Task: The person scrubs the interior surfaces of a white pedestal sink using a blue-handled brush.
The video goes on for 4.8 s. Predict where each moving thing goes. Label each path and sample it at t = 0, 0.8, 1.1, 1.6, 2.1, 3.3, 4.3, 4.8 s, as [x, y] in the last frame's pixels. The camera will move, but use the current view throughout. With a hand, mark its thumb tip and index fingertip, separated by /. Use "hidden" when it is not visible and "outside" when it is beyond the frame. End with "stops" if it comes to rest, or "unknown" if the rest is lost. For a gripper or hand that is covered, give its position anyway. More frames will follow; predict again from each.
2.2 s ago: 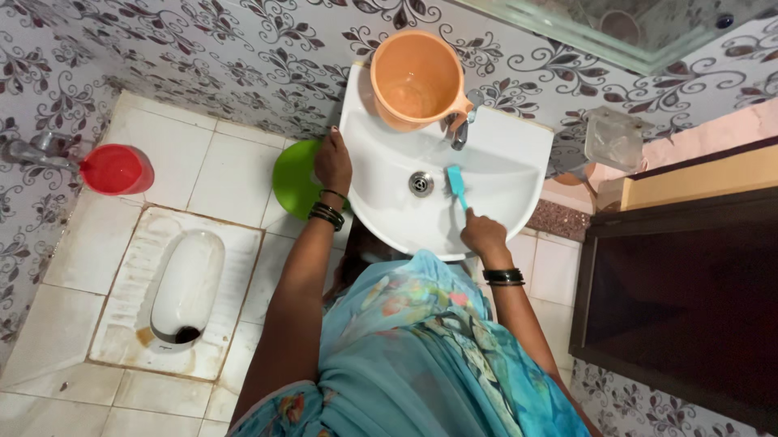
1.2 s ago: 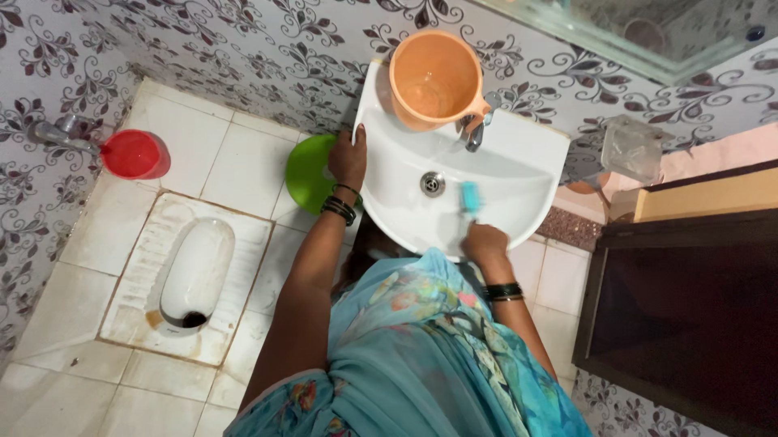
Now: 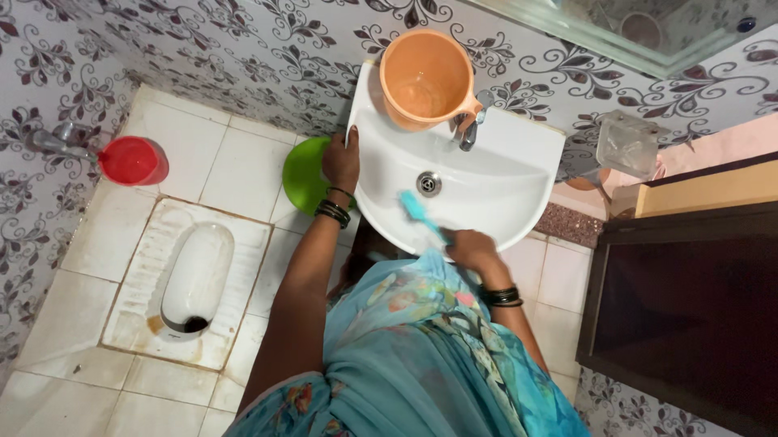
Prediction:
turquoise scrub brush: [430, 226] [476, 220] [433, 225] [401, 202] [422, 208] [498, 155] [512, 154] [513, 154]
right hand: [453, 249]/[448, 233] [475, 243]/[478, 230] [449, 242]/[448, 230] [416, 228]/[418, 204] [439, 236]/[434, 213] [500, 191]/[511, 172] [505, 194]/[518, 174] [508, 192]/[521, 171]

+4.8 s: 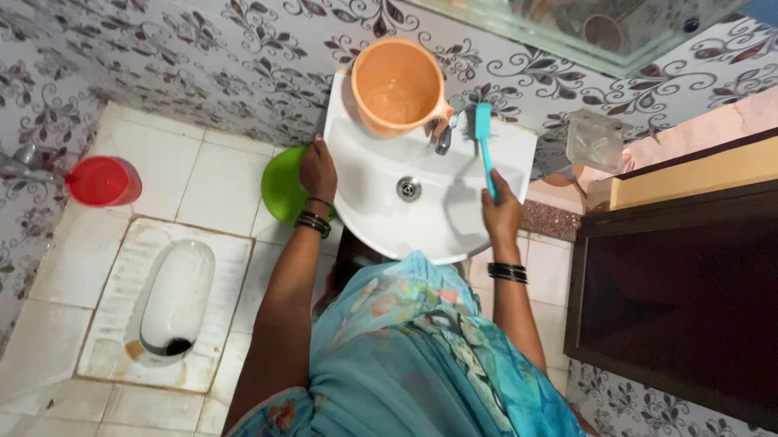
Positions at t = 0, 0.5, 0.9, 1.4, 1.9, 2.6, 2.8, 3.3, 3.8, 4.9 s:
turquoise scrub brush: [486, 159] [492, 163] [477, 154] [480, 155] [481, 159] [500, 204] [456, 193] [429, 239] [498, 209] [460, 211]
right hand: [484, 196]/[496, 176] [488, 198]/[500, 177] [478, 194]/[489, 173] [480, 197]/[493, 174] [477, 200]/[490, 178] [480, 235]/[496, 214] [455, 232]/[465, 207] [435, 260]/[431, 238] [496, 231]/[496, 219] [461, 233]/[458, 221]

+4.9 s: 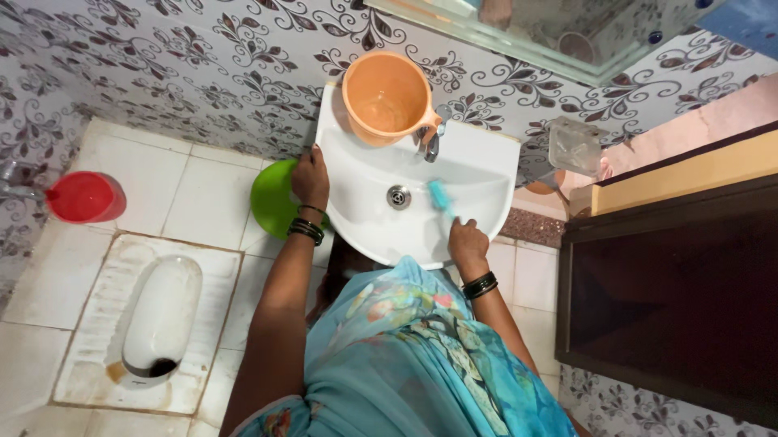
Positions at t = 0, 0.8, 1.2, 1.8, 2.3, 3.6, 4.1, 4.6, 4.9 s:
turquoise scrub brush: [451, 215] [365, 210] [379, 210] [355, 190] [355, 209] [441, 253] [421, 247] [401, 231] [467, 216]
right hand: [453, 237]/[450, 226] [385, 239]/[381, 218] [386, 236]/[388, 218] [369, 229]/[368, 203] [376, 245]/[371, 219] [467, 272]/[449, 251] [448, 264]/[435, 245] [425, 255]/[409, 243] [492, 243]/[487, 212]

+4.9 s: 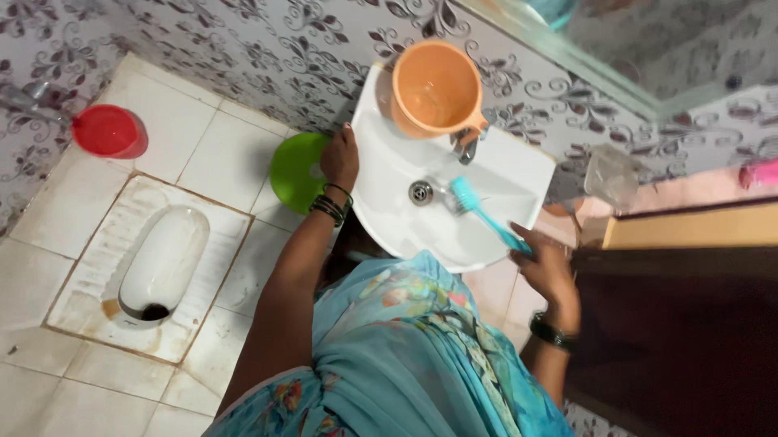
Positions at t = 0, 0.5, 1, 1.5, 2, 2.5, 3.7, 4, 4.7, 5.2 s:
turquoise scrub brush: [491, 223] [458, 104] [445, 103] [463, 109] [480, 105] [524, 146] [409, 218] [410, 213] [441, 219] [428, 221]
right hand: [511, 255]/[512, 223] [482, 136]/[476, 116] [470, 116]/[462, 105] [486, 145]/[488, 121] [491, 149]/[495, 130] [534, 196]/[539, 181] [432, 237]/[430, 225] [424, 238]/[426, 229] [437, 243]/[438, 234] [429, 243]/[431, 233]

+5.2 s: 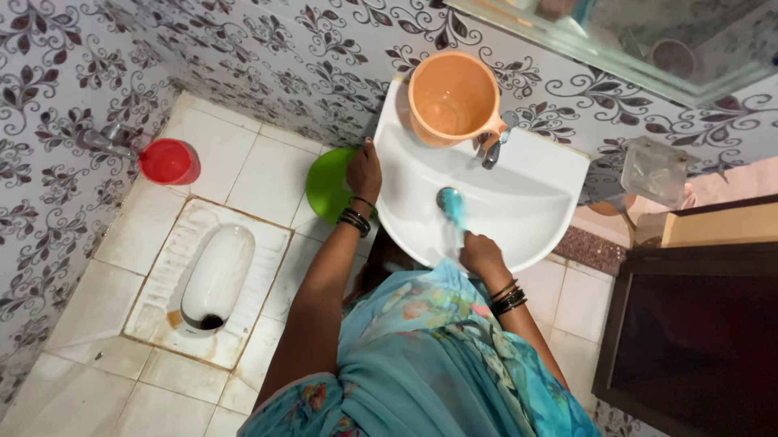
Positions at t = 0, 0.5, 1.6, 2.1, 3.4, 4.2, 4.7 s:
turquoise scrub brush: [458, 226] [448, 213] [437, 248] [454, 257] [511, 229] [488, 184] [533, 196]
right hand: [460, 248]/[462, 238] [430, 238]/[437, 219] [474, 280]/[466, 258] [498, 283]/[486, 264] [506, 249]/[500, 238] [515, 218]/[507, 198] [551, 233]/[554, 211]

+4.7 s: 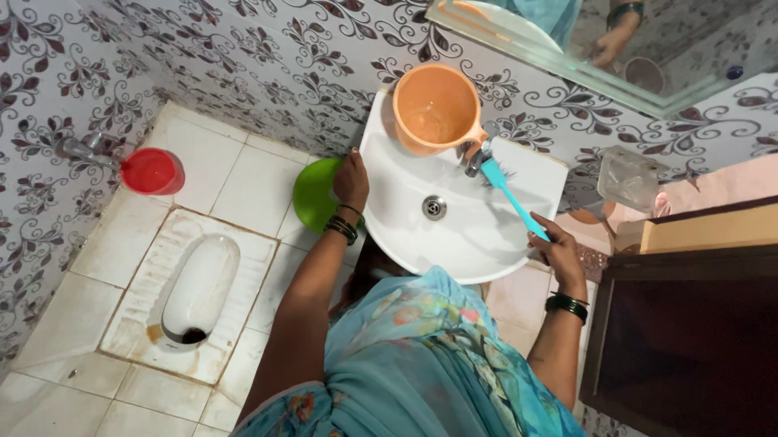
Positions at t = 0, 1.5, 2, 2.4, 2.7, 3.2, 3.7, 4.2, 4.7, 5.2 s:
turquoise scrub brush: [515, 204] [527, 186] [526, 192] [521, 200] [515, 204] [503, 203] [502, 261] [486, 266] [443, 255] [416, 242]
right hand: [534, 239]/[536, 219] [531, 216]/[544, 201] [527, 223]/[540, 209] [520, 230]/[536, 213] [517, 235]/[534, 218] [508, 240]/[522, 221] [509, 285]/[515, 269] [499, 280]/[496, 271] [467, 274]/[465, 264] [438, 262]/[437, 250]

